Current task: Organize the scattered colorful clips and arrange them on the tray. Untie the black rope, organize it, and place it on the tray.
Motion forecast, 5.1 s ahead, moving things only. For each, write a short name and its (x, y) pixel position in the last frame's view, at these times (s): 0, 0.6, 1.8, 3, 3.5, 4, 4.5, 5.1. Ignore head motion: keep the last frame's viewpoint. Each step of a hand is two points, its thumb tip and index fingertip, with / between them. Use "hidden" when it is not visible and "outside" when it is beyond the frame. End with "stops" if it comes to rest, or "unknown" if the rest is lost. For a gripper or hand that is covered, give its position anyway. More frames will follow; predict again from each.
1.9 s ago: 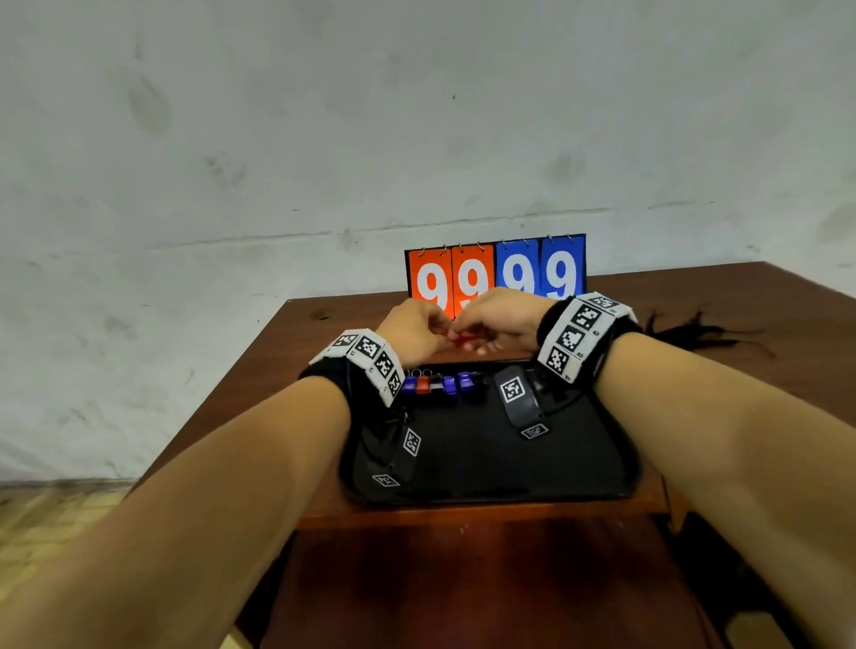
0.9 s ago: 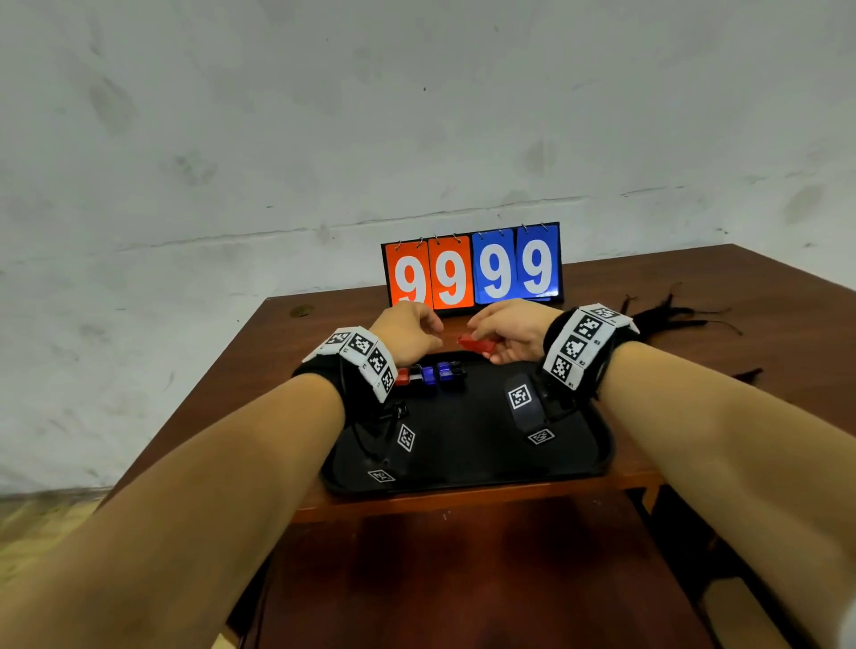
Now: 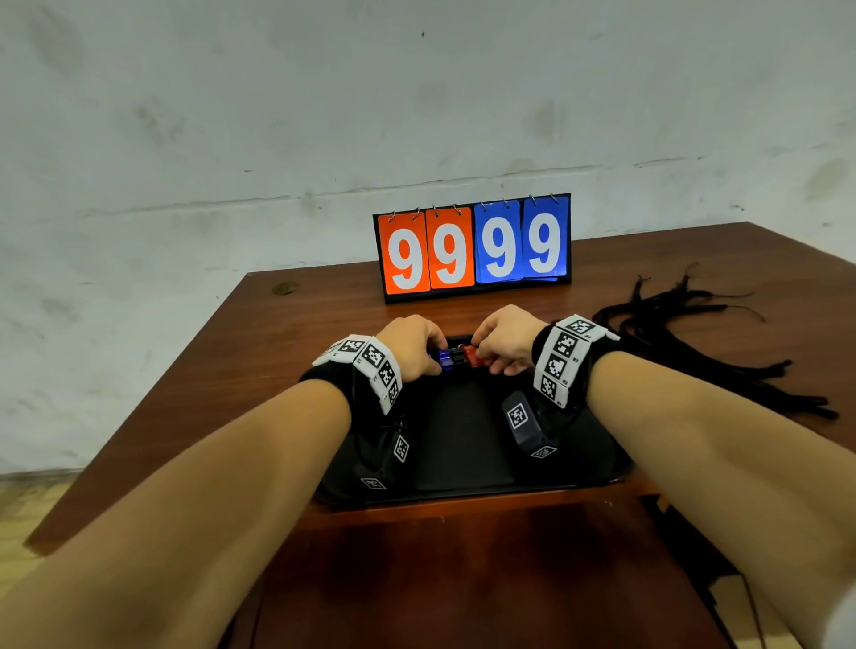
black rope: hidden hidden hidden hidden hidden (701, 315) (700, 259) (696, 252)
left hand: (441, 369)/(445, 347) (387, 377)/(390, 346) (388, 363)/(389, 348) (665, 339)/(668, 338) (650, 340)/(649, 338) (656, 333)/(659, 327) (701, 271)/(703, 261) (635, 241)/(630, 244)
right hand: (481, 354)/(472, 347) (450, 364)/(449, 342) (456, 377)/(445, 340) (772, 359)/(765, 355) (703, 378)/(713, 367) (715, 312)/(723, 332) (716, 264)/(698, 265) (764, 264)/(754, 268)

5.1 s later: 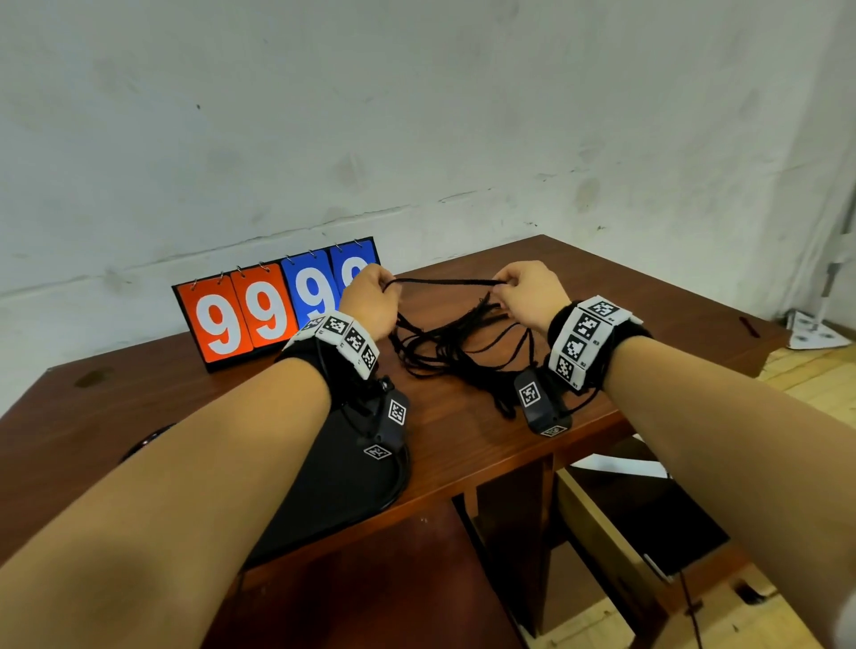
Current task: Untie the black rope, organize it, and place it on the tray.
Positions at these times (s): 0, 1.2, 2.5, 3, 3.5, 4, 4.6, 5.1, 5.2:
black rope: (445, 281) (439, 315) (391, 269) (377, 273) (418, 269) (461, 277) (464, 278) (448, 271) (441, 272)
left hand: (396, 280)/(394, 283) (422, 317)/(420, 324) (402, 293)/(402, 292) (375, 291)/(374, 286) (438, 317)/(435, 316) (441, 317)/(441, 324) (457, 297)/(451, 249) (463, 306)/(467, 291) (474, 310)/(472, 300)
right hand: (496, 283)/(490, 287) (452, 334)/(448, 332) (397, 273)/(405, 293) (388, 281)/(391, 294) (436, 255)/(425, 263) (498, 256)/(494, 267) (473, 272)/(467, 282) (467, 255)/(458, 273) (465, 258)/(454, 277)

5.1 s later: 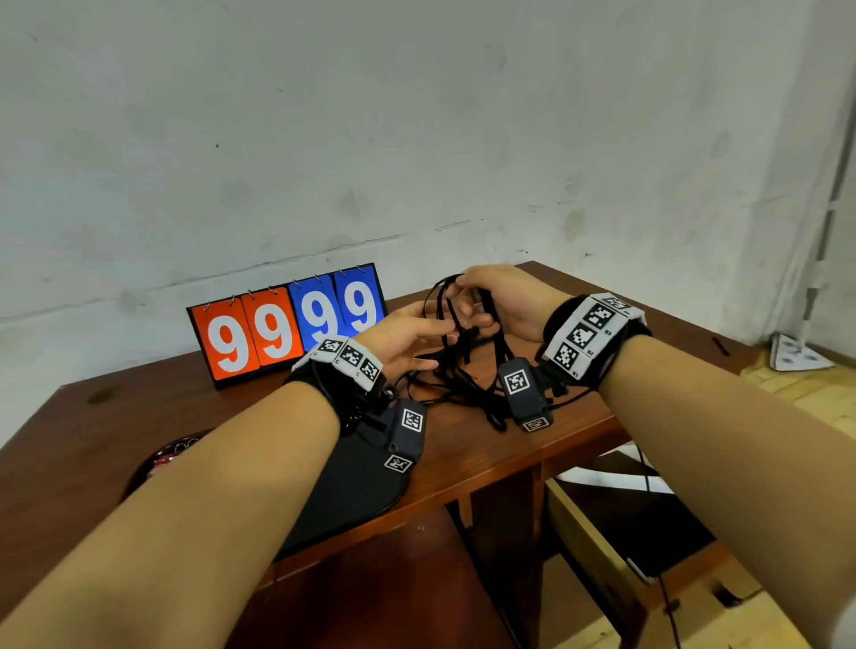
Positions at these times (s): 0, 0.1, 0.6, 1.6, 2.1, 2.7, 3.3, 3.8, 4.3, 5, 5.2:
black rope: (443, 294) (437, 295) (436, 302) (366, 323) (347, 380) (244, 347) (248, 425) (271, 457) (274, 485) (283, 483) (282, 483)
left hand: (457, 325)/(460, 312) (467, 329)/(464, 320) (408, 325)/(423, 334) (309, 334)/(309, 341) (314, 330)/(319, 336) (167, 372)/(166, 374) (120, 480)/(113, 482) (133, 493)/(141, 506) (147, 530)/(153, 522) (182, 511)/(187, 502) (183, 519)/(189, 513)
right hand: (460, 280)/(452, 297) (458, 283)/(449, 300) (465, 300)/(455, 318) (416, 334)/(418, 358) (374, 364)/(375, 332) (298, 359)/(296, 380) (329, 403)/(333, 421) (352, 432)/(363, 439) (359, 453)/(362, 448) (337, 459)/(334, 445) (342, 457)/(337, 454)

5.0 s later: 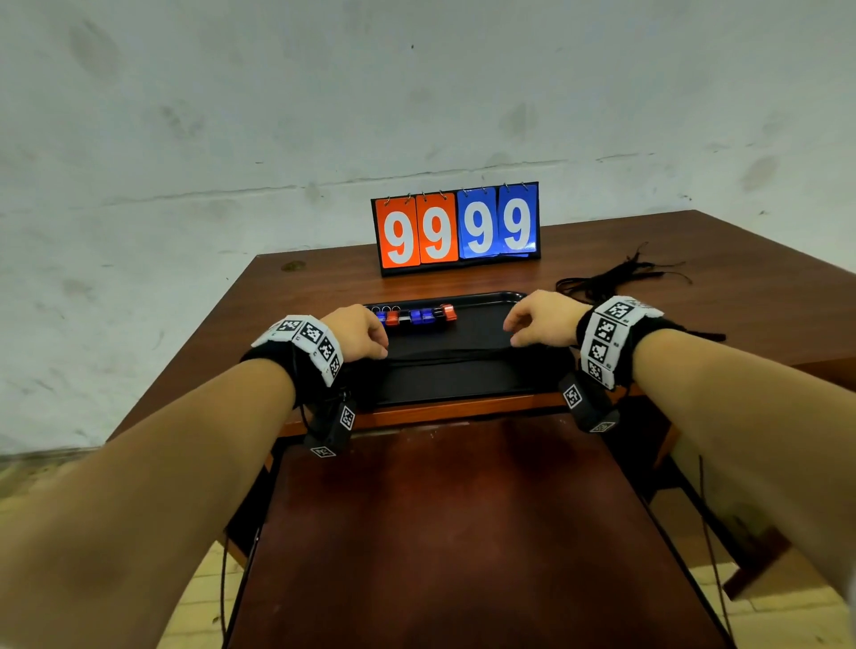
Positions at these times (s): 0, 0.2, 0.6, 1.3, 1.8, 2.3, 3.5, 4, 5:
black rope: (451, 355) (448, 356) (434, 358) (440, 356) (446, 355) (444, 355) (451, 363) stops
left hand: (386, 351)/(386, 347) (385, 357)/(387, 356) (336, 342)/(333, 348) (321, 357)/(324, 361) (314, 356)/(321, 358) (339, 365)/(338, 360) (589, 283)/(590, 289) (581, 294)/(581, 299) (589, 247)/(605, 247)
right hand: (511, 340)/(505, 331) (511, 341)/(504, 340) (532, 351)/(527, 341) (541, 349)/(548, 337) (569, 334)/(562, 334) (538, 353)/(536, 339) (689, 299)/(684, 292) (644, 303)/(639, 296) (636, 228)/(630, 220)

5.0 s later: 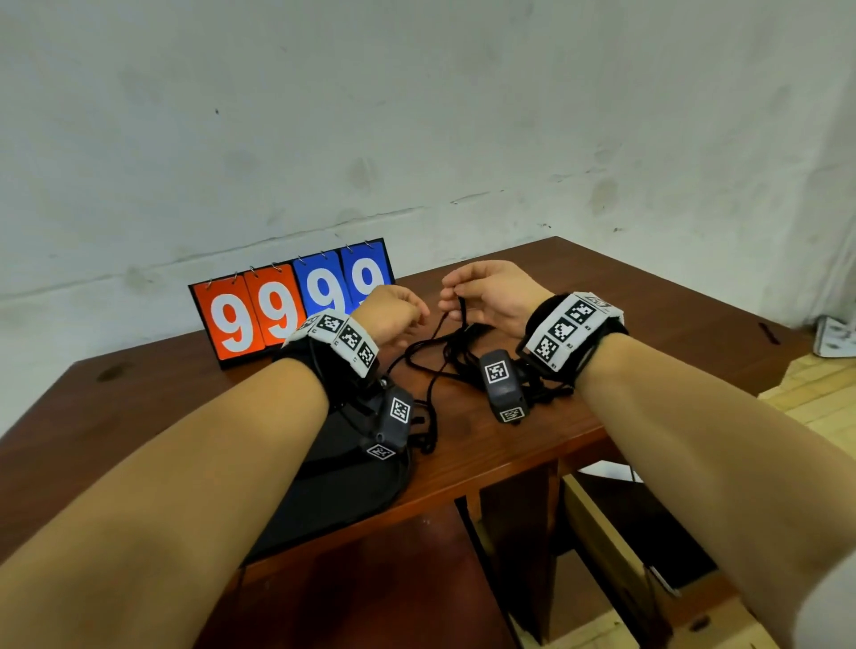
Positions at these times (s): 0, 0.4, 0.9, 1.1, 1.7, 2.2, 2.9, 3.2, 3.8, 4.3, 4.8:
black rope: (461, 314) (446, 321) (444, 302) (432, 308) (397, 254) (304, 305) (208, 359) (243, 363) (285, 399) (301, 430) (306, 445)
left hand: (413, 318)/(430, 317) (446, 336)/(459, 310) (427, 316)/(444, 311) (406, 300)/(441, 277) (335, 260)/(350, 214) (216, 379)/(222, 365) (86, 443)/(108, 451) (65, 445)/(90, 467) (72, 474)/(104, 478) (97, 501)/(89, 509) (94, 520)/(93, 523)
right hand: (457, 292)/(446, 286) (449, 305)/(431, 296) (461, 309)/(448, 293) (460, 313)/(445, 293) (413, 276)/(402, 297) (296, 322)/(300, 350) (119, 399)/(137, 423) (234, 387)/(242, 406) (354, 396)/(353, 408) (384, 422)/(391, 425) (401, 425)/(401, 429)

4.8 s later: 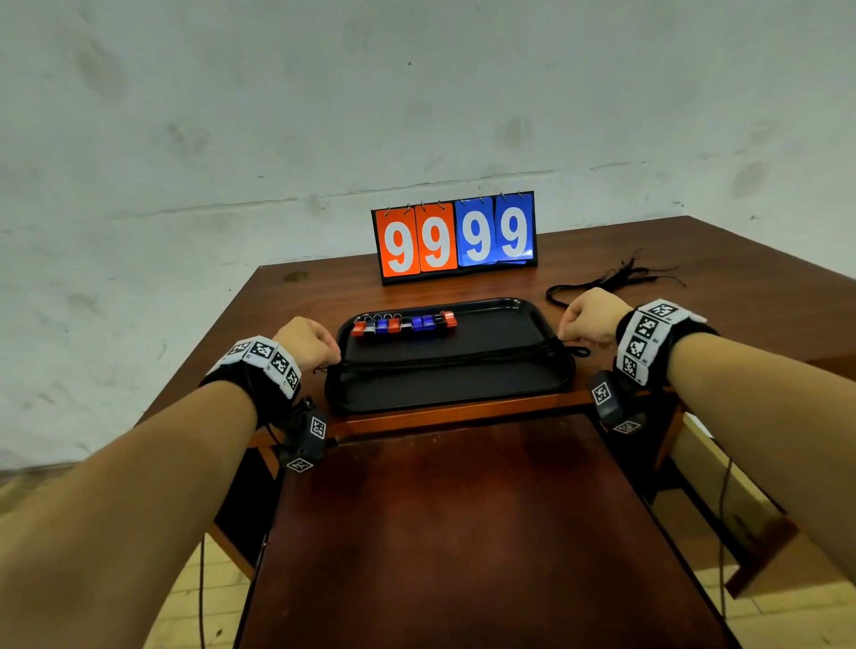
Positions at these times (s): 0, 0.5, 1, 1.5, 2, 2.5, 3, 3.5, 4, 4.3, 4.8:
black rope: (448, 356) (451, 357) (487, 360) (487, 360) (487, 360) (487, 360) (487, 360) (487, 360) (487, 360) (487, 360) hidden
black rope: hidden hidden hidden hidden hidden (607, 286) (611, 288) (598, 279) (593, 253) (598, 222) (614, 210)
left hand: (336, 359)/(338, 359) (345, 348)/(343, 351) (453, 300)/(455, 304) (574, 277)/(574, 285) (583, 288)/(584, 294) (601, 272)/(600, 274) (594, 278)/(605, 276) (568, 257)/(592, 249) (592, 233)/(604, 213) (568, 238)/(568, 217) (599, 253)/(608, 256)
right hand: (563, 337)/(566, 338) (554, 333)/(560, 335) (634, 289)/(619, 296) (639, 300)/(636, 296) (619, 315)/(625, 313) (618, 293)/(618, 291) (630, 300)/(629, 294) (657, 299)/(649, 298) (586, 279)/(586, 284) (616, 210)/(609, 211) (663, 150)/(648, 153)

